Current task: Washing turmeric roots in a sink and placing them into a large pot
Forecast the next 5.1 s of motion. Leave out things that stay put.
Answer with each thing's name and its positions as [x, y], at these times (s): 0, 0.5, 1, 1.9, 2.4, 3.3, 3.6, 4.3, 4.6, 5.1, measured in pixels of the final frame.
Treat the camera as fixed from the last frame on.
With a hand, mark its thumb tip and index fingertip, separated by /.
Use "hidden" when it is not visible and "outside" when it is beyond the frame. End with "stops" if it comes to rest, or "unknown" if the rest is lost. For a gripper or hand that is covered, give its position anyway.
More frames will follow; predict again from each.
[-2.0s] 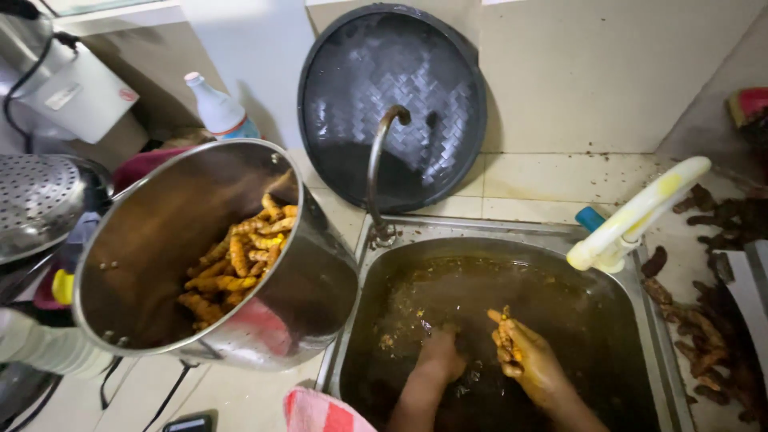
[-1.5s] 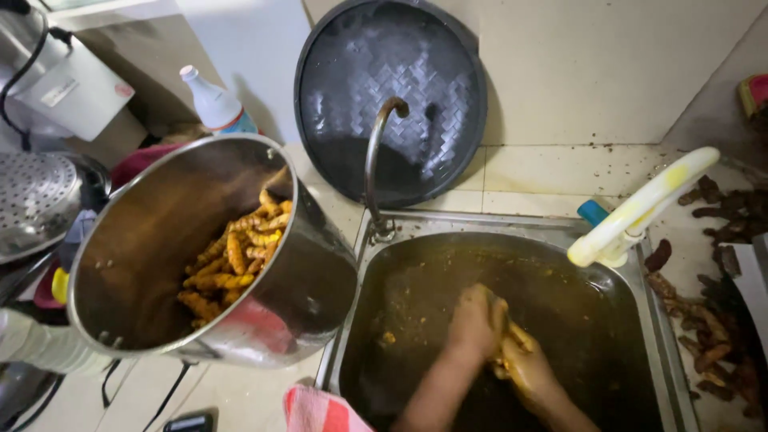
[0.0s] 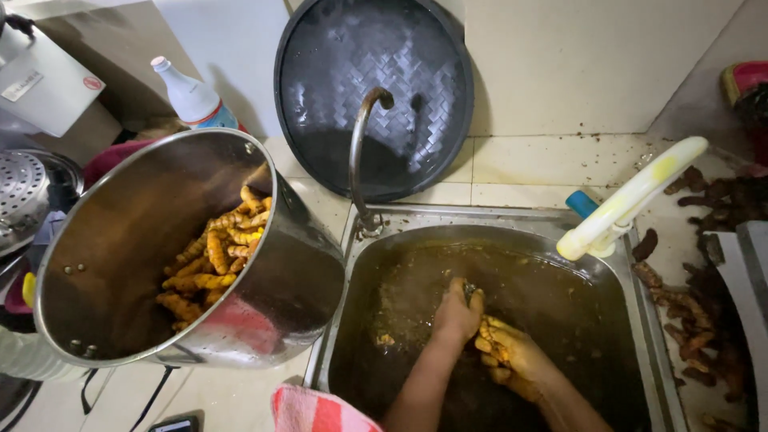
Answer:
branched orange turmeric root: [492, 346] [498, 341] [486, 330] [494, 336] [505, 344] [494, 337] [500, 351] [483, 338] [491, 336] [485, 344]
steel wool scrubber: [470, 295] [484, 315] [458, 296] hidden hidden hidden [482, 311] [452, 296] [455, 304] [465, 319]
left hand: [481, 296]/[469, 290] [484, 312]/[477, 309] [464, 288]/[452, 286] [482, 313]/[474, 305] [495, 311]/[484, 302] [444, 293]/[429, 285] [488, 311]/[472, 296] [462, 293]/[449, 287] [455, 293]/[456, 290] [472, 303]/[471, 306]
right hand: [484, 330]/[482, 328] [492, 321]/[484, 318] [486, 324]/[477, 304] [481, 336]/[478, 318] [491, 341]/[488, 334] [493, 329]/[482, 331] [490, 328]/[492, 328] [476, 322]/[474, 338] [489, 320]/[465, 321] [487, 322]/[481, 341]

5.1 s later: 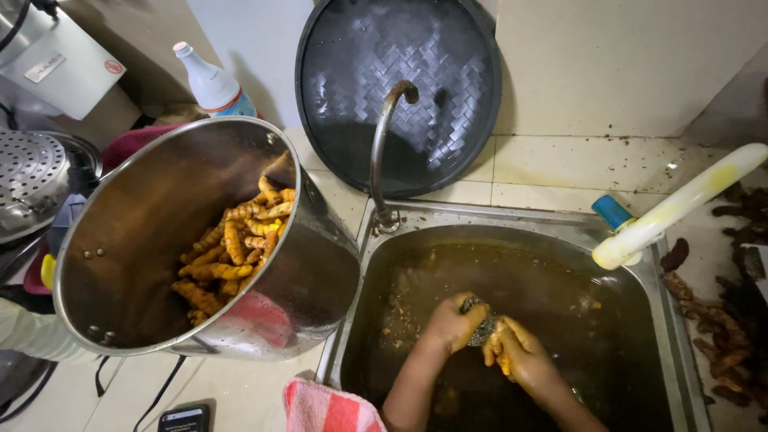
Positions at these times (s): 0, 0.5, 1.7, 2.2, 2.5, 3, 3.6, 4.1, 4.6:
branched orange turmeric root: [497, 348] [506, 346] [519, 337] [533, 330] [533, 336] [530, 324] [505, 336] [510, 338] [530, 326]
steel wool scrubber: [478, 322] [499, 302] hidden [521, 345] [500, 334] [500, 338] [484, 353] [481, 319] [487, 356]
left hand: [485, 306]/[484, 309] [505, 310]/[493, 296] [449, 303]/[438, 288] [534, 359]/[530, 322] [512, 336]/[509, 316] [522, 346]/[517, 329] [496, 325]/[502, 320] [486, 317]/[488, 308] [506, 331]/[509, 330]
right hand: [500, 325]/[493, 344] [507, 322]/[502, 336] [519, 324]/[503, 319] [541, 312]/[511, 309] [541, 305]/[517, 311] [550, 315]/[523, 293] [509, 322]/[497, 315] [515, 321]/[509, 326] [554, 317]/[557, 342]

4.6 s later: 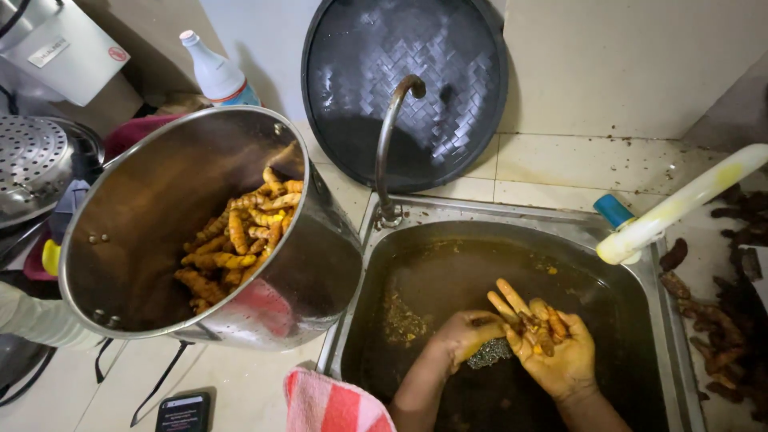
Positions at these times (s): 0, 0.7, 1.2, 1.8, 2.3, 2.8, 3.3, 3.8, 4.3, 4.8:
branched orange turmeric root: [532, 322] [527, 327] [522, 325] [504, 342] [506, 338] [504, 347] [509, 345] [513, 356] [501, 347] [503, 359]
steel wool scrubber: [487, 352] [500, 349] [483, 347] [474, 349] [464, 330] [492, 299] [441, 304] [508, 317] [452, 301] [496, 306]
left hand: [506, 327]/[509, 326] [516, 333]/[507, 325] [498, 314]/[498, 303] [496, 317]/[499, 313] [490, 313]/[487, 311] [514, 301]/[503, 292] [449, 301]/[438, 296] [519, 318]/[504, 305] [462, 294]/[463, 283] [496, 308]/[487, 295]
right hand: [555, 313]/[558, 338] [548, 314]/[532, 317] [538, 317]/[532, 311] [502, 322]/[487, 311] [501, 318]/[498, 314] [500, 330]/[504, 331] [508, 312]/[485, 313] [516, 318]/[510, 342] [489, 329]/[478, 319] [491, 337]/[496, 343]

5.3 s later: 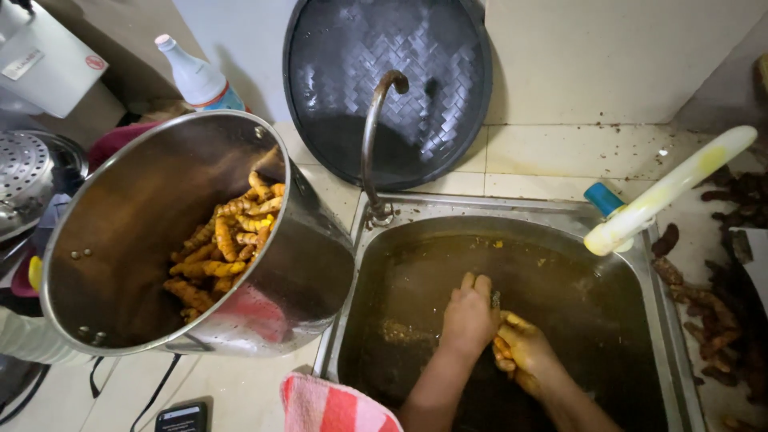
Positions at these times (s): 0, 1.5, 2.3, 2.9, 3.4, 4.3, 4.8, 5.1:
branched orange turmeric root: [504, 348] [506, 342] [493, 342] [503, 323] [497, 331] [512, 337] [506, 347] [513, 321]
steel wool scrubber: [494, 301] [495, 302] [468, 291] [471, 288] [474, 286] [481, 302] [457, 291] [445, 285]
left hand: [499, 305]/[484, 289] [502, 310]/[493, 302] [478, 286]/[468, 283] [454, 306]/[436, 281] [477, 286]/[471, 274] [483, 296]/[485, 288] [495, 292]/[483, 289] [456, 292]/[438, 284]
right hand: [493, 324]/[492, 323] [492, 331]/[488, 327] [479, 332]/[475, 329] [491, 321]/[490, 299] [484, 324]/[484, 308] [504, 308]/[500, 317] [499, 318]/[503, 329] [511, 304]/[498, 298]

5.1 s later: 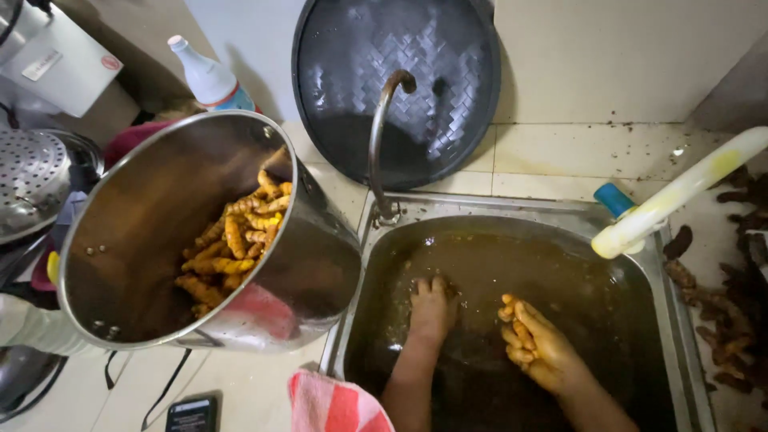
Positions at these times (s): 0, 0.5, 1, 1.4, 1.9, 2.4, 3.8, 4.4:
branched orange turmeric root: [518, 329] [513, 324] [516, 324] [510, 347] [515, 342] [509, 334] [515, 332] [518, 350]
steel wool scrubber: [450, 292] [471, 300] [455, 291] [459, 301] [464, 314] [482, 326] [452, 294] [498, 310]
left hand: [461, 299]/[443, 290] [478, 298]/[473, 295] [464, 292]/[451, 285] [490, 302]/[482, 298] [460, 291]/[469, 291] [482, 302]/[497, 306] [462, 298]/[453, 289] [511, 307]/[504, 300]
right hand: [516, 312]/[504, 306] [498, 326]/[495, 317] [511, 319]/[503, 303] [501, 328]/[494, 336] [513, 318]/[498, 313] [496, 331]/[496, 323] [509, 320]/[501, 309] [511, 321]/[516, 334]

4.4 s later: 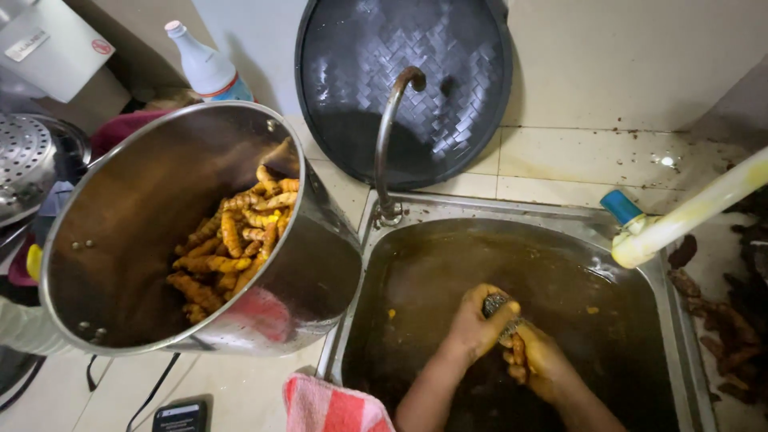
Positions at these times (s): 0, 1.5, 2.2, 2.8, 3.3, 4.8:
branched orange turmeric root: [516, 353] [516, 346] [515, 343] [503, 341] [515, 327] [510, 341]
steel wool scrubber: [499, 312] [495, 317] [485, 312] [456, 282] hidden [484, 314]
left hand: [513, 309]/[505, 302] [500, 311]/[496, 305] [495, 315]/[490, 303] [473, 284]/[464, 280] [456, 298]/[445, 284] [494, 305]/[487, 303]
right hand: [510, 323]/[515, 336] [509, 322]/[502, 321] [507, 322]/[500, 310] [493, 333]/[485, 322] [496, 332]/[495, 316] [507, 322]/[500, 320]

